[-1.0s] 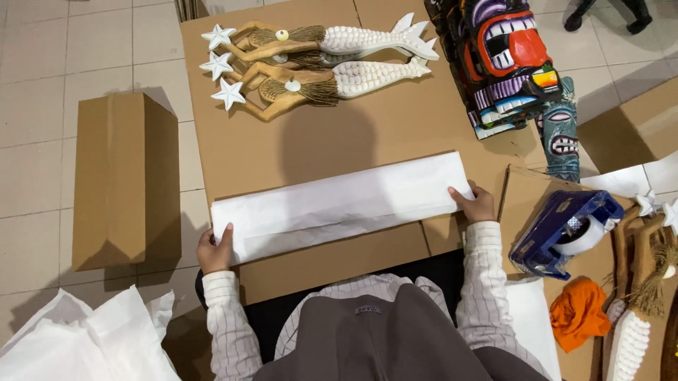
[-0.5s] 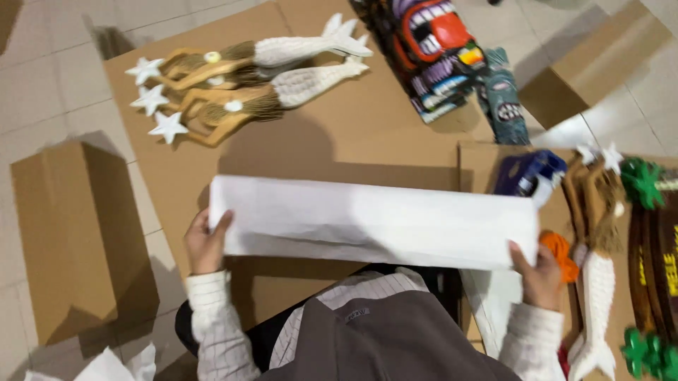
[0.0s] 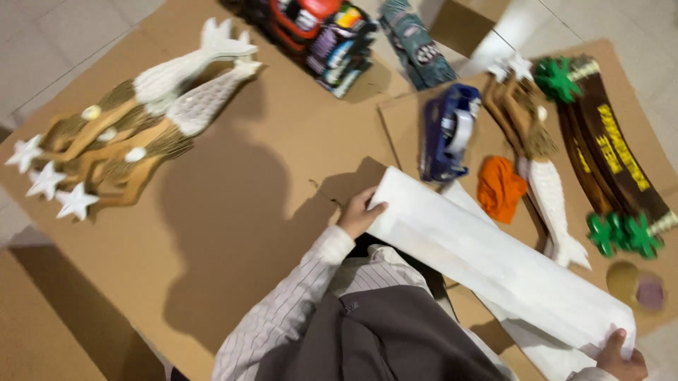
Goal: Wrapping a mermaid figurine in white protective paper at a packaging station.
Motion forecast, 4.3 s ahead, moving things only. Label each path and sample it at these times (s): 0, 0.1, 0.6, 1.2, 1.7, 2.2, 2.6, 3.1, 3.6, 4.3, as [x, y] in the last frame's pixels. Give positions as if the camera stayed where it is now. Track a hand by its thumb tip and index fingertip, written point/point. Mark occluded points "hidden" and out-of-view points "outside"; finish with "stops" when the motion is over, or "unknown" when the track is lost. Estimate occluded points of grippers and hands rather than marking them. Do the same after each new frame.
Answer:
long white paper-wrapped package: [500, 265] [516, 280] [533, 293] [546, 293] [539, 278] [519, 261] stops
red utility knife: [555, 283] [555, 283] [555, 283] [555, 283] hidden hidden hidden [583, 296] [540, 233] [484, 151]
left hand: [385, 205]/[383, 188] [409, 209]/[410, 191] [455, 213]/[457, 184] [452, 210]/[455, 188] [456, 211]/[452, 183] [398, 207]/[396, 191] [266, 229]/[264, 221] [259, 236]/[262, 229] stops
right hand: [621, 326]/[620, 346] [629, 355]/[625, 377] outside outside [613, 377]/outside [570, 296]/[574, 289] [573, 299]/[567, 286] [589, 299]/[592, 295] unknown

